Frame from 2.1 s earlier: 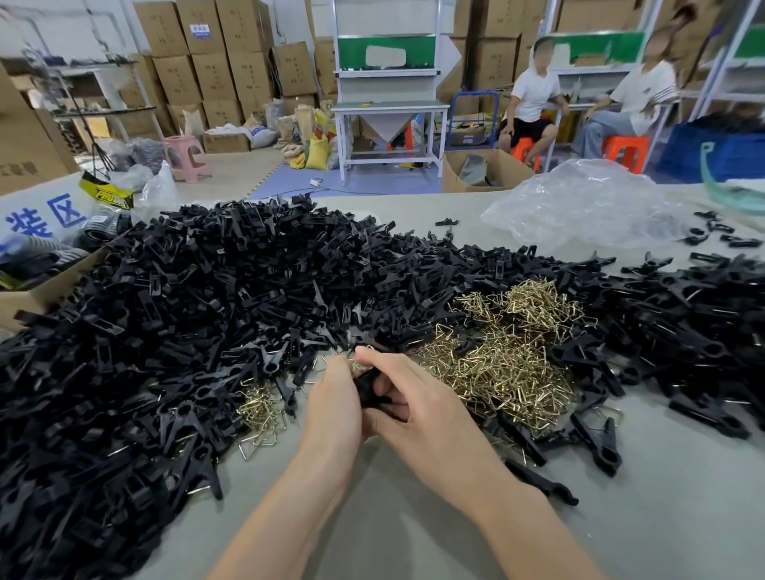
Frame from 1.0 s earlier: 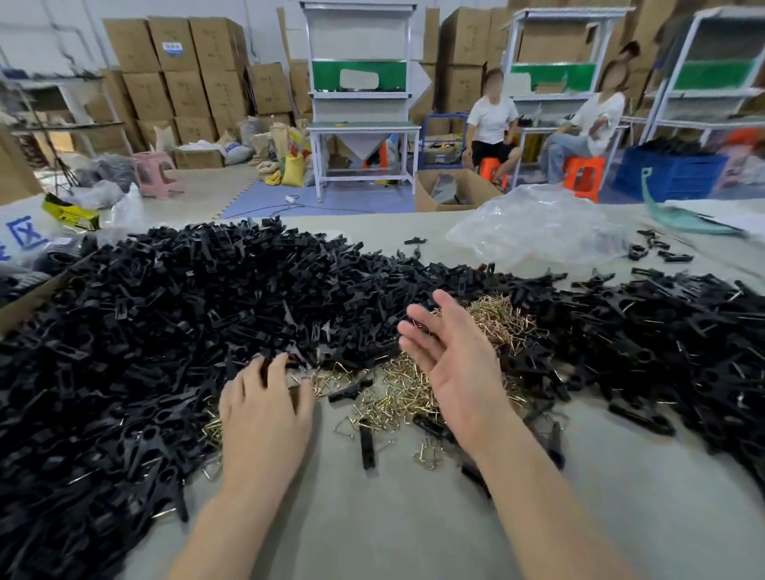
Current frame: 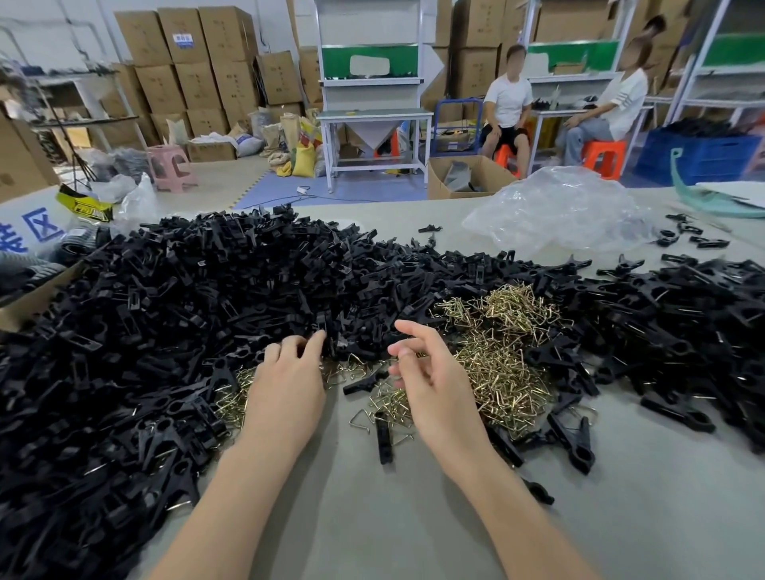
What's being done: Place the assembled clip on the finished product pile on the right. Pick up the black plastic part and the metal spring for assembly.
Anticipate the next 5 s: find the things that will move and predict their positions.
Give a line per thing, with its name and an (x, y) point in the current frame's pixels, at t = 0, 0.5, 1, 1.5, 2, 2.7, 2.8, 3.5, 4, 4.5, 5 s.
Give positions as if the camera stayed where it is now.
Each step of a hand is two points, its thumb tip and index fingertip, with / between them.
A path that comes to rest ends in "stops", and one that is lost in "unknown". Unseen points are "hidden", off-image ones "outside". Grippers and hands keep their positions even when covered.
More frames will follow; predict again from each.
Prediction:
black plastic clip half: hidden hidden hidden hidden (352, 385) (358, 368) (354, 375) (362, 353) (377, 353) stops
black plastic clip half: hidden hidden hidden hidden (351, 368) (412, 357) (410, 353) (398, 350) (397, 352) stops
left hand: (304, 366)/(312, 322) (292, 364)/(319, 363) (306, 360)/(329, 349) (357, 388)/(392, 326) (336, 349)/(344, 312) (334, 338)/(346, 351) (337, 338)/(353, 351) (362, 362)/(370, 343) (375, 365)/(376, 352) (372, 364)/(376, 356) (372, 363)/(375, 359)
right hand: (403, 348)/(391, 322) (404, 349)/(391, 324) (403, 349)/(389, 323) (374, 362)/(359, 344) (349, 373)/(336, 360) (383, 355)/(377, 338) (386, 352)/(377, 343) (384, 360)/(380, 337) (372, 369)/(377, 348) (368, 371)/(377, 342) (369, 369)/(375, 331)

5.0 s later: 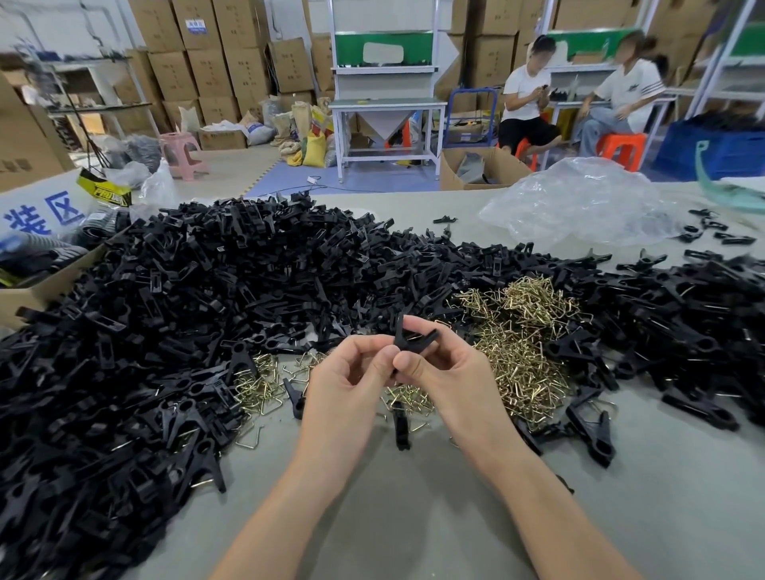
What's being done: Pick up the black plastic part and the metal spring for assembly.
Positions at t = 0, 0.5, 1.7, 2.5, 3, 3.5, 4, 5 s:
black plastic clip half: (399, 337) (412, 336) (439, 317) (413, 333) (413, 332) (422, 325) (424, 330) (405, 329)
black plastic clip half: (418, 344) (426, 343) (438, 326) (418, 340) (413, 343) (424, 337) (425, 340) (407, 339)
brass-colored wire spring: hidden hidden hidden (389, 358) (394, 356) (398, 354) (391, 358) (362, 352)
left hand: (393, 350)/(396, 347) (407, 363)/(416, 337) (418, 396)/(416, 394) (384, 346)/(393, 350) (391, 350)/(393, 360) (403, 363)/(406, 348) (377, 352)/(386, 334) (348, 333)/(364, 325)
right hand: (392, 356)/(397, 319) (403, 353)/(403, 321) (420, 331)/(421, 317) (399, 353)/(392, 333) (393, 358)/(395, 336) (403, 349)/(400, 332) (407, 346)/(401, 327) (400, 349)/(400, 323)

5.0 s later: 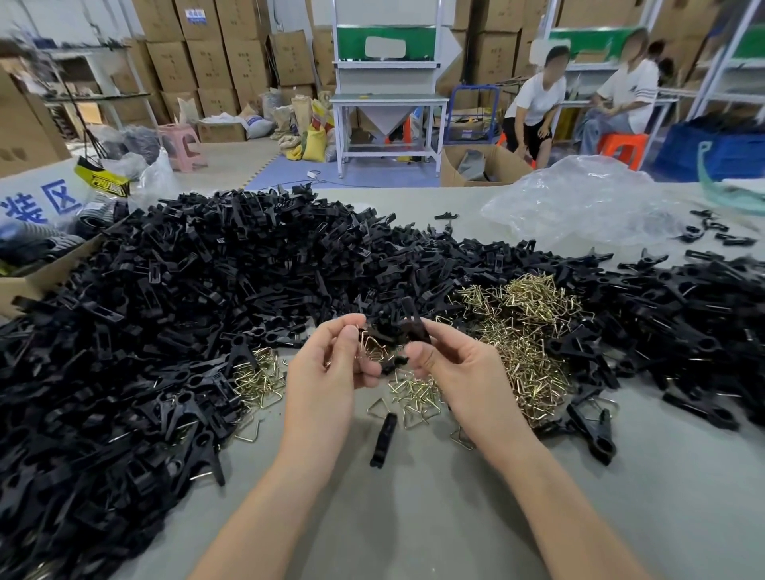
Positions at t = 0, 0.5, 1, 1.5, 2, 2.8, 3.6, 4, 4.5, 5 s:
black plastic clip half: (408, 324) (400, 333) (396, 343) (396, 343) (390, 346) (370, 375) (362, 388) (370, 399) (368, 402) hidden
black plastic clip half: (410, 334) (400, 347) (396, 357) (396, 357) (396, 359) (372, 381) (363, 396) (373, 405) (369, 408) hidden
brass-colored wire spring: (363, 347) (372, 347) (380, 349) (384, 349) hidden hidden hidden hidden hidden hidden
left hand: (349, 327)/(366, 319) (361, 329)/(367, 324) (368, 334)/(373, 334) (371, 334)/(380, 334) (375, 345)/(395, 369) (354, 334)/(380, 322) (359, 324)/(403, 347) (360, 326)/(401, 356) (368, 323)/(402, 359) (367, 320)/(395, 376)
right hand: (402, 343)/(403, 317) (398, 354)/(412, 333) (390, 364)/(405, 341) (390, 365)/(404, 340) (386, 371)/(397, 351) (371, 385)/(358, 352) (347, 401)/(341, 371) (358, 411)/(353, 388) (358, 419)/(353, 396) (359, 417)/(361, 407)

